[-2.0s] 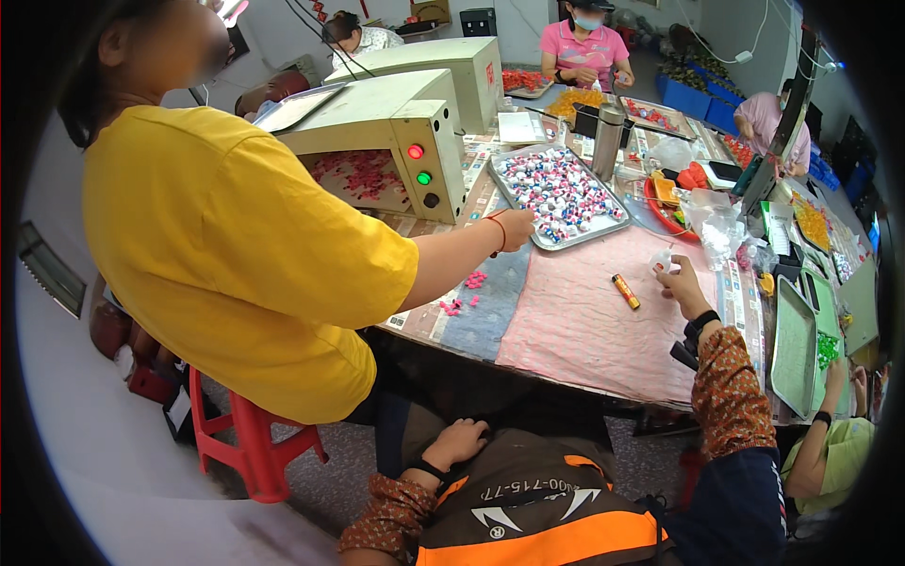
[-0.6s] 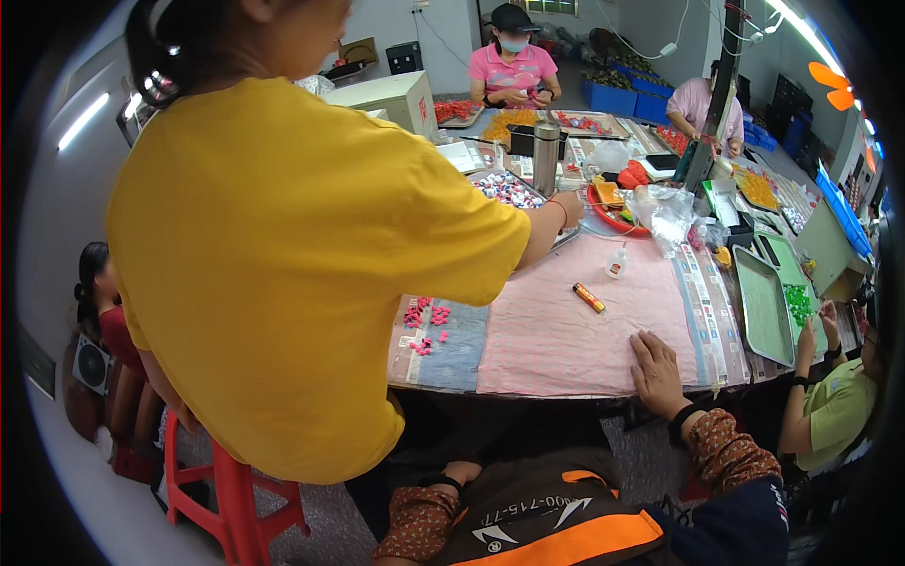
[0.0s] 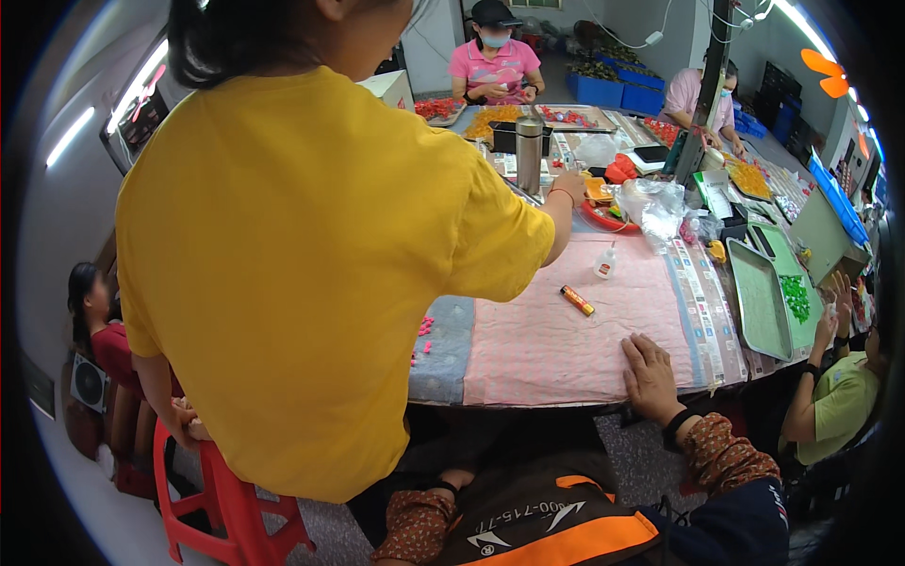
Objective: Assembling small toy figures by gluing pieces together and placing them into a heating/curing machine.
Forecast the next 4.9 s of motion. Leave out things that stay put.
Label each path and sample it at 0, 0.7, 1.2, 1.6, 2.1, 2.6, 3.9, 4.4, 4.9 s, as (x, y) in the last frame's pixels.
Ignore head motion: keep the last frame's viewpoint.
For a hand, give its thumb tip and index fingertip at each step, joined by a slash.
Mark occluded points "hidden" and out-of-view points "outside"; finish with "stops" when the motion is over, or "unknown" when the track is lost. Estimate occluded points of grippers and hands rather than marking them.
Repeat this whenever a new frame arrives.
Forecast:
clear plastic bag: (653, 209) (653, 209) (659, 205) (626, 183) (589, 181) (602, 179) (602, 179) (602, 179) hidden
left hand: (480, 480)/(472, 479) (475, 479)/(467, 480) (475, 478)/(470, 479) (474, 487)/(461, 493) (466, 482)/(455, 483) (471, 490)/(461, 488) (438, 481)/(428, 492) (429, 499)/(417, 508) (476, 488)/(476, 482)
right hand: (629, 372)/(630, 341) (658, 249)/(665, 204) (666, 222)/(672, 209) (626, 216)/(626, 193) (589, 219)/(585, 202) (676, 200)/(674, 176) (663, 359)/(658, 352) (642, 337)/(641, 335) (661, 352)/(660, 347)

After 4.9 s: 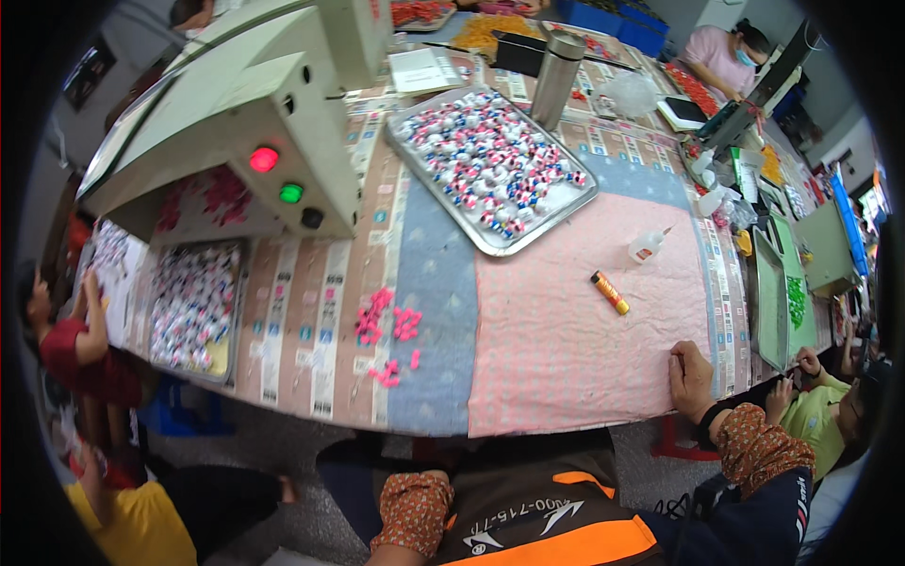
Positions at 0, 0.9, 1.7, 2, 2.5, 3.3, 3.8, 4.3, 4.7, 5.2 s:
bunch of small pink toy parts: (386, 333) (386, 333) (386, 333) (410, 321) (410, 292) (282, 309) (208, 441) (202, 516) (217, 471) (318, 385)
left hand: (458, 448)/(457, 439) (466, 403)/(467, 389) (424, 397)/(396, 328) (438, 346)/(412, 276) (423, 298)/(413, 279) (275, 283)/(278, 297) (191, 425)/(202, 435) (185, 497)/(194, 502) (207, 442)/(217, 453) (312, 353)/(327, 346)
right hand: (677, 356)/(677, 352) (687, 363)/(685, 359) (682, 343)/(682, 339) (682, 344)/(682, 341) (681, 341)/(680, 338) (461, 316)/(466, 298) (393, 300)/(393, 278) (391, 293)/(385, 281) (387, 309)/(387, 302) (374, 298)/(375, 285)

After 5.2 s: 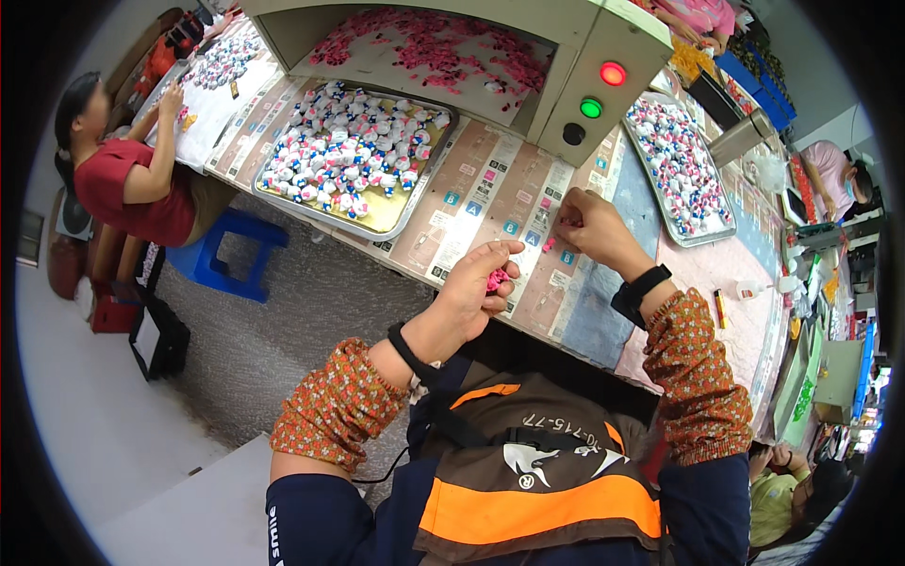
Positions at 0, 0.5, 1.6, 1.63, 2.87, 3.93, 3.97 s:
bunch of small pink toy parts: (496, 282) (489, 273) (478, 236) (478, 239) hidden hidden hidden
left hand: (504, 250)/(517, 250) (489, 240)/(505, 245) (483, 187)/(476, 223) (483, 190)/(476, 226) (195, 112)/(190, 184) (413, 103)/(425, 151) (428, 105)/(434, 156)
right hand: (565, 226)/(567, 216) (542, 251)/(539, 241) (827, 151)/(816, 162) (829, 163)/(818, 170) (450, 315)/(458, 320) (418, 304)/(390, 307) (418, 303)/(389, 306)

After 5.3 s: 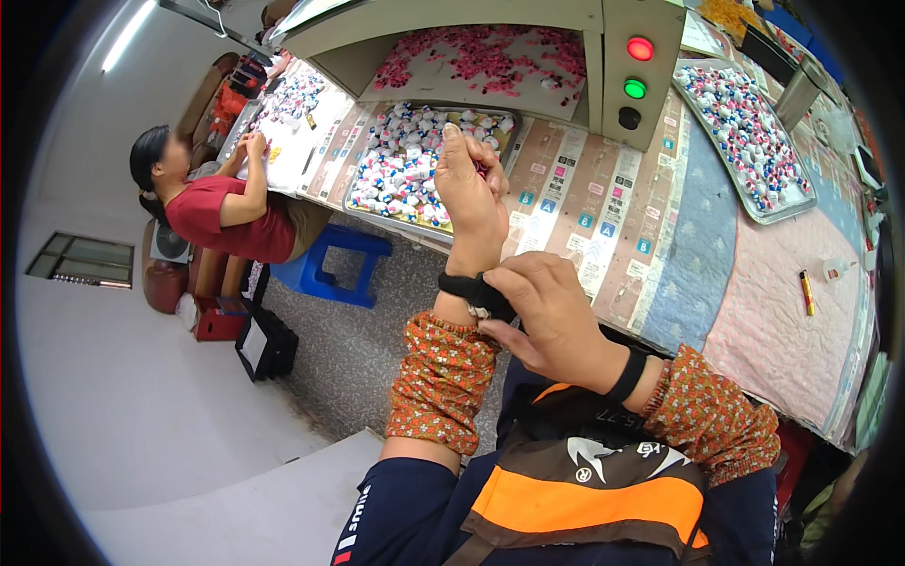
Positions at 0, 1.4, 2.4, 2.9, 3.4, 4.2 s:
bunch of small pink toy parts: (482, 170) (510, 89) hidden hidden hidden hidden
bunch of small pink toy parts: hidden hidden hidden hidden (483, 70) (718, 258)
left hand: (448, 129)/(475, 156) (519, 75)/(518, 87) (506, 79)/(502, 68) (485, 58)/(478, 51) (484, 81)/(493, 70) (728, 271)/(722, 257)
right hand: (497, 322)/(494, 277) (703, 344)/(706, 311) (701, 350)/(702, 320) (698, 351)/(701, 319) (698, 344)/(700, 311) (698, 343)/(701, 317)

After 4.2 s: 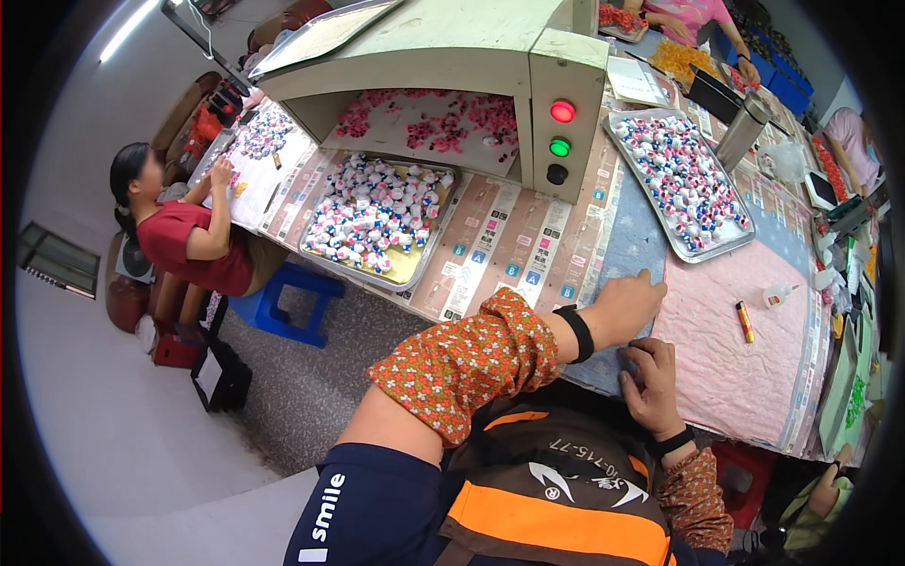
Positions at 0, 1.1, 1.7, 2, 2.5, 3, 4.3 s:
bunch of small pink toy parts: (648, 297) (627, 302) stops
small white toy figure: hidden hidden (516, 234) (509, 257) (507, 269) (505, 254) (505, 254)
left hand: (658, 308)/(653, 296) (474, 143)/(471, 135) (512, 240)/(506, 234) (508, 261)/(504, 254) (503, 276)/(504, 261) (393, 204)/(374, 180) (462, 223)/(455, 209)

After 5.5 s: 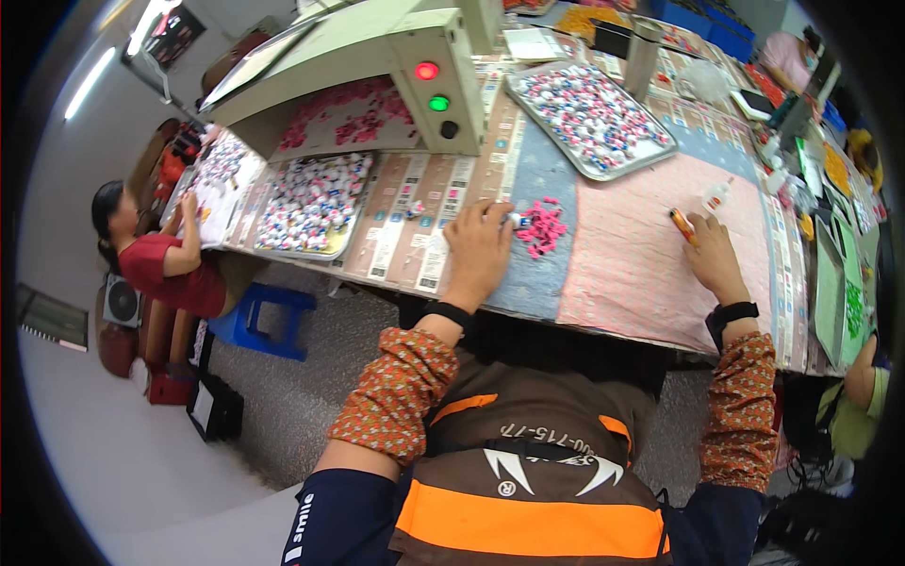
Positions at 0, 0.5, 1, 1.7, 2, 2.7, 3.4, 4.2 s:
orange lighter: (683, 226) (675, 220) (680, 241) (618, 283) (598, 280) (600, 291) (618, 256) (601, 228)
left hand: (509, 226)/(509, 208) (498, 221)/(506, 204) (523, 223)/(527, 209) (519, 224)/(519, 203) (496, 225)/(498, 199) (498, 231)/(502, 207) (494, 235)/(496, 209) (487, 231)/(491, 206)
right hand: (693, 245)/(692, 218) (689, 234)/(685, 219) (678, 257)/(675, 251) (609, 289)/(606, 293) (589, 289)/(584, 287) (594, 300)/(584, 291) (615, 257)/(601, 254) (589, 228)/(583, 222)

